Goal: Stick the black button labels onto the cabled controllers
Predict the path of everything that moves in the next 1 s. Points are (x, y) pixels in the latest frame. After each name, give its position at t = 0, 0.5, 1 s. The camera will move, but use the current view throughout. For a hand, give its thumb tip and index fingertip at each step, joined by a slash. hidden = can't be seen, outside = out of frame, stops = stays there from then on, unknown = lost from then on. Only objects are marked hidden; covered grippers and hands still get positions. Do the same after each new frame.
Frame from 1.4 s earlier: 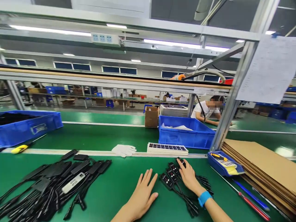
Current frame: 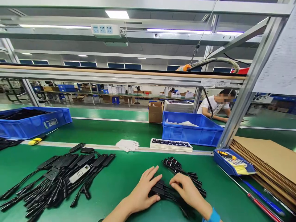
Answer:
bunch of labelled black cabled controllers: (170, 188) (168, 191) (169, 196)
left hand: (158, 198)/(163, 175) (162, 207)/(162, 172) (164, 210)/(166, 177)
right hand: (174, 181)/(171, 184) (174, 183)/(173, 185) (172, 176)/(166, 175)

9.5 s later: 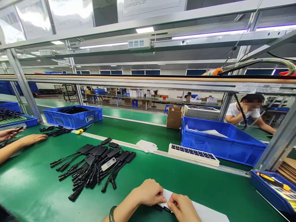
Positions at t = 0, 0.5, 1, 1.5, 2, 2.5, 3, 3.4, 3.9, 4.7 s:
white sheet of black button labels: (186, 208) (185, 207) (185, 209) (183, 205) (174, 203) (170, 198) (170, 197) (168, 200) (168, 196) (166, 196)
left hand: (164, 203)/(161, 202) (165, 207)/(159, 202) (167, 212)/(159, 205) (163, 206)/(159, 203) (168, 211)/(163, 204) (169, 209)/(164, 200) (170, 206)/(163, 203) (168, 210)/(161, 205) (172, 214)/(173, 204) (161, 200)/(163, 198)
right hand: (172, 203)/(169, 211) (174, 211)/(172, 214) (171, 210)/(169, 215) (179, 208)/(178, 215) (179, 209)/(178, 218) (177, 206)/(178, 216) (183, 208)/(182, 215) (189, 213)/(187, 217) (188, 205)/(187, 210) (187, 201)/(187, 207)

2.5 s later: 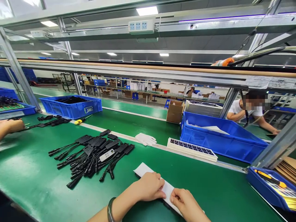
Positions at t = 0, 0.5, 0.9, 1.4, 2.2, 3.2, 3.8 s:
white sheet of black button labels: (166, 189) (166, 188) (164, 191) (165, 187) (163, 187) (165, 183) (172, 171)
left hand: (165, 199)/(160, 190) (166, 197)/(160, 193) (163, 199)/(157, 195) (168, 203)/(169, 195) (157, 191)/(160, 189) (140, 173)/(142, 171) (148, 161)/(144, 150)
right hand: (172, 197)/(173, 205) (178, 199)/(177, 204) (184, 203)/(181, 206) (184, 197)/(182, 201) (183, 192)/(182, 198) (195, 189)/(191, 188) (201, 172)/(199, 174)

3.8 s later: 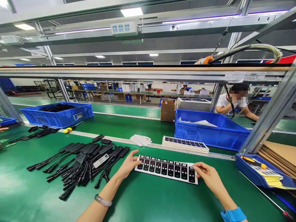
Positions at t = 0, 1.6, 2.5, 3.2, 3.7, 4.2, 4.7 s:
white sheet of black button labels: (166, 168) (163, 157) stops
black button label: (191, 175) (190, 168) (176, 187) (175, 189) (176, 190) (176, 191) (171, 186)
right hand: (194, 166)/(193, 167) (195, 162)/(194, 164) (179, 177)/(180, 180) (177, 181)/(178, 184) (177, 181)/(178, 184) (177, 180)/(177, 178) (168, 205)/(171, 170)

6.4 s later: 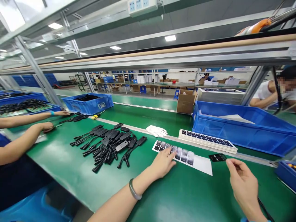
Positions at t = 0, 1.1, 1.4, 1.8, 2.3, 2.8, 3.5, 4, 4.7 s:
white sheet of black button labels: (181, 156) (178, 153) (178, 153) (178, 153) (178, 153) (178, 153) (178, 153) (182, 161) (173, 157)
black cabled controller: (141, 141) (192, 186) (193, 186) (192, 187) (193, 187) (188, 181) (197, 174) (238, 178) (238, 178)
black button label: hidden (195, 181) (194, 182) (194, 183) (194, 184) (188, 179) (197, 173) (238, 177) (238, 177)
black button label: hidden (187, 156) (187, 156) (187, 156) (187, 156) (187, 156) (187, 156) (187, 156) (202, 168)
left hand: (172, 161)/(174, 151) (198, 202)/(195, 180) (199, 202)/(195, 180) (197, 199)/(195, 180) (199, 202)/(196, 181) (186, 174)/(190, 176) (184, 172)/(186, 164) (184, 182)/(185, 170) (143, 143)/(141, 139)

